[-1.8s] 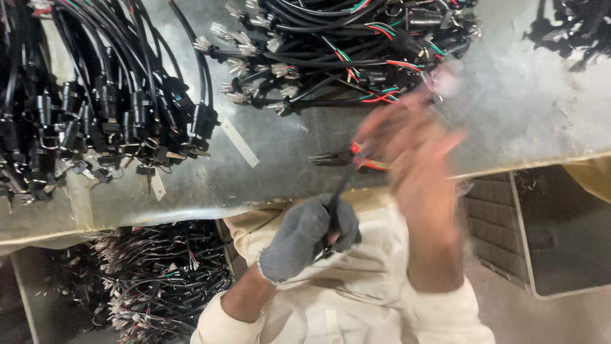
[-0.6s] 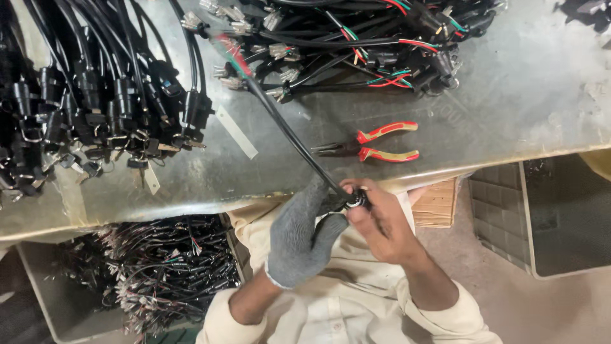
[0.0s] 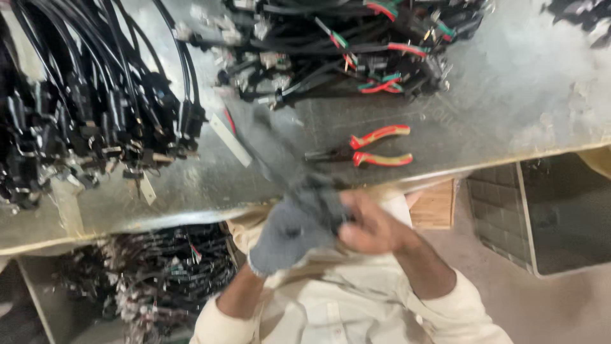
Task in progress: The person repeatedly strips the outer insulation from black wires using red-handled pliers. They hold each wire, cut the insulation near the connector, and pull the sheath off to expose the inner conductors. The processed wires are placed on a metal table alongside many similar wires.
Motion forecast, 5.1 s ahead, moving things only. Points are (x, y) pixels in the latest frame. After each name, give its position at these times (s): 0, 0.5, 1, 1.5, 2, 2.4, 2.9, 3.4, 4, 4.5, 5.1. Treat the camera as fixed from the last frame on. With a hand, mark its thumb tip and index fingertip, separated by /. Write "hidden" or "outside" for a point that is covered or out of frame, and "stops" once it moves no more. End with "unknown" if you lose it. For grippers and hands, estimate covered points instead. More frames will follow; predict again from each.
red and yellow handled pliers: (358, 151) (358, 151) (372, 150) (358, 198) (354, 198) (359, 210) (351, 218) (364, 220) (364, 215) (367, 144) (367, 144)
black key switch cable 1: (277, 162) (320, 117) (349, 112) (388, 171) (352, 155) (364, 148) (363, 141) (393, 200) (383, 158) hidden hidden
left hand: (336, 237)/(345, 210) (330, 204)/(334, 176) (316, 208)/(326, 191) (313, 221)/(319, 183) (339, 233)/(311, 177) (333, 223)/(316, 191) (321, 217)/(318, 184) (351, 265)/(347, 202) (341, 231)/(328, 181) (147, 144)/(51, 123) (385, 211)/(379, 167)
right hand: (344, 234)/(330, 217) (349, 205)/(350, 188) (364, 167)/(377, 141) (349, 201)/(350, 182) (346, 204)/(346, 181) (354, 208)/(364, 198) (337, 221)/(348, 199) (328, 213)/(347, 203) (353, 219)/(363, 202) (386, 77)/(395, 54) (410, 179)/(390, 177)

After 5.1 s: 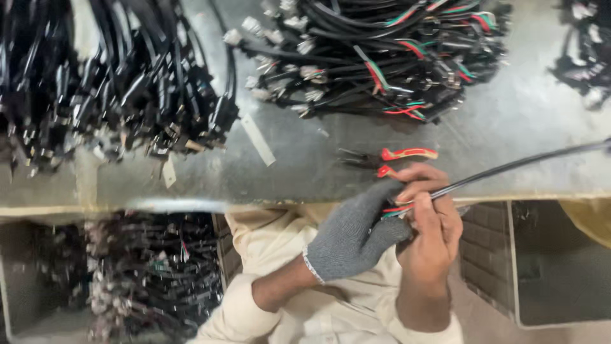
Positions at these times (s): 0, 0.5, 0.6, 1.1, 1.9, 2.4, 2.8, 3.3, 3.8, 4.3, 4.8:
black key switch cable 2: (501, 170) (318, 297) (351, 245) (342, 209) (334, 154) (258, 211) (254, 220) (265, 192) (274, 183) (318, 133) (380, 142)
left hand: (398, 228)/(396, 187) (342, 206)/(356, 194) (312, 202)/(337, 196) (361, 242)/(368, 229) (333, 209)/(346, 198) (349, 231)/(326, 183) (358, 238)/(356, 206) (346, 231)/(341, 206) (353, 255)/(360, 229) (343, 216)/(351, 200) (337, 221)/(343, 205)
right hand: (427, 201)/(406, 197) (347, 299)/(340, 288) (353, 265)/(357, 260) (397, 238)/(392, 214) (356, 213)/(351, 221) (361, 225)/(359, 206) (361, 232)/(355, 209) (352, 231)/(342, 224) (348, 245)/(340, 238) (356, 224)/(355, 197) (376, 187)/(397, 164)

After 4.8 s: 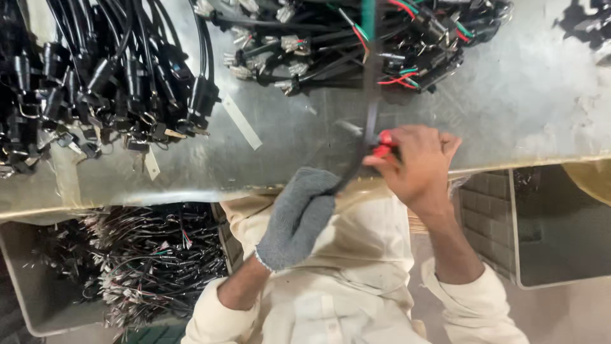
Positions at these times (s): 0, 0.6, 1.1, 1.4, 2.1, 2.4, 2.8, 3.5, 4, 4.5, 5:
red and yellow handled pliers: (384, 145) (368, 197) (360, 201) (364, 206) (364, 204) (367, 146) (373, 139) stops
black key switch cable 2: (369, 115) (402, 142) (351, 118) (375, 124) (393, 161) (246, 159) hidden hidden hidden hidden hidden
black key switch cable 3: hidden hidden hidden hidden hidden hidden hidden (324, 78) (290, 88) (276, 120) (315, 206)
black key switch cable 4: hidden hidden hidden hidden hidden hidden hidden (341, 68) (319, 68) (385, 66) (385, 66)
left hand: (327, 202)/(333, 185) (327, 207)/(336, 173) (343, 225)/(319, 177) (328, 216)/(322, 178) (337, 242)/(341, 191) (258, 176)/(236, 139) (290, 168)/(269, 129) (353, 172)/(351, 142) (297, 156)/(300, 144) (266, 185)/(273, 168) (338, 221)/(340, 182)
right hand: (369, 163)/(390, 137) (353, 196)/(360, 180) (351, 209)/(355, 186) (353, 205)/(366, 196) (344, 204)/(354, 188) (346, 164)/(366, 125) (386, 6)/outside (363, 142)/(357, 135) (319, 157)/(317, 135) (400, 77)/(407, 67) (350, 242)/(335, 238)

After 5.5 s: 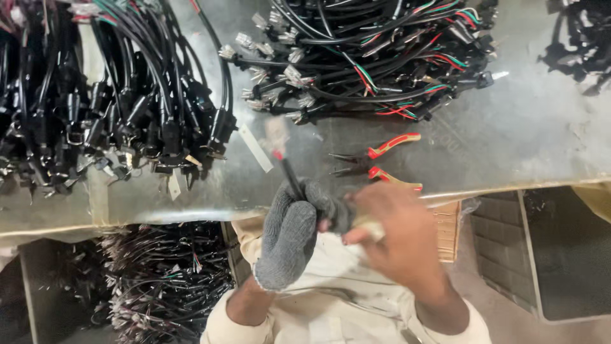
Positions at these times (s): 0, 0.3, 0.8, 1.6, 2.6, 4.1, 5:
black key switch cable 3: (298, 191) (394, 227) (375, 198) (358, 211) outside hidden hidden
black key switch cable 5: hidden hidden hidden hidden hidden (337, 241) (431, 214)
left hand: (323, 217)/(333, 214) (368, 245)/(378, 256) (346, 233)/(374, 211) (339, 223)/(352, 202) (332, 209)/(340, 196) (291, 208)/(316, 206) (356, 247)/(363, 250)
right hand: (347, 232)/(361, 202) (458, 174)/(424, 208) (419, 161)/(390, 160) (363, 228)/(361, 217) (562, 119)/(559, 100) (337, 248)/(338, 237) (532, 189)/(467, 195)

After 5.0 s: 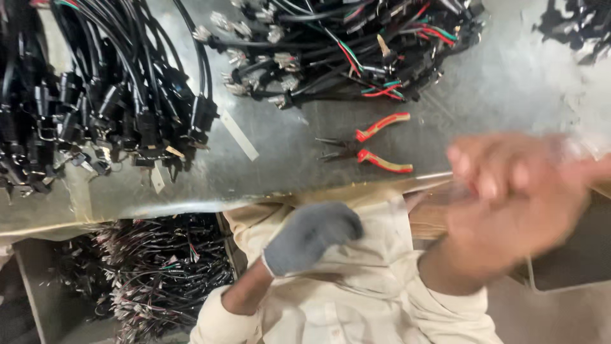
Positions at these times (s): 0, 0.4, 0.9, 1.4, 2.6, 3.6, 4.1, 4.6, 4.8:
black key switch cable 5: (420, 196) (255, 194) (248, 205) (238, 195) (251, 171) (300, 122) (316, 91) (314, 85) (291, 96)
left hand: (345, 232)/(353, 235) (333, 201)/(328, 180) (342, 219)/(330, 188) (334, 216)/(318, 182) (339, 223)/(345, 192) (337, 176)/(344, 168) (335, 171)/(341, 145) (335, 180)/(331, 150) (316, 173)/(321, 157)
right hand: (522, 166)/(457, 174) (345, 213)/(340, 194) (358, 207)/(344, 184) (355, 213)/(341, 187) (343, 219)/(339, 213) (349, 176)/(333, 170) (357, 171)/(351, 153) (349, 195)/(343, 154) (326, 214)/(342, 164)

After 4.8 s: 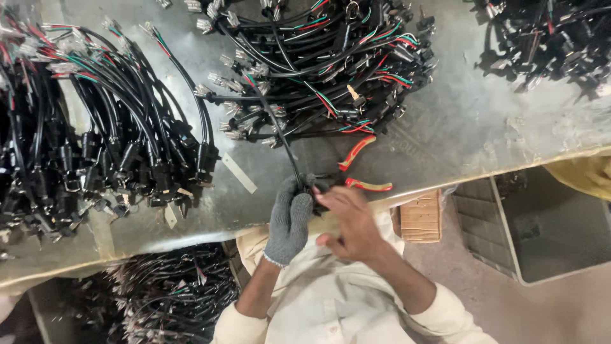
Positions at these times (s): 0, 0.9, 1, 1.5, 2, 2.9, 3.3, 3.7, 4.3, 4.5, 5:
red and yellow handled pliers: (347, 174) (364, 204) (360, 205) (353, 190) (371, 177) (311, 184) (309, 191) (309, 173) (327, 149) stops
black key switch cable 5: (281, 134) (378, 149) (382, 155) (346, 126) (376, 105) (335, 169) (332, 138) (242, 198) hidden hidden hidden
black key switch cable 6: hidden hidden hidden hidden hidden hidden hidden hidden (423, 32) (408, 80) (313, 215)
left hand: (308, 198)/(311, 183) (323, 213)/(333, 189) (326, 215)/(333, 189) (346, 224)/(318, 176) (347, 201)/(332, 161) (303, 222)/(305, 177) (297, 207)/(292, 163) (253, 214)/(248, 176) (299, 179)/(284, 149) (354, 167)/(335, 123) (312, 187)/(328, 176)
right hand: (319, 233)/(329, 188) (360, 209)/(352, 188) (360, 210)/(352, 188) (338, 204)/(340, 182) (358, 190)/(369, 178) (309, 204)/(310, 184) (312, 205)/(319, 188) (310, 202)/(321, 173) (394, 26)/(395, 19) (422, 100)/(407, 92) (332, 254)/(311, 249)

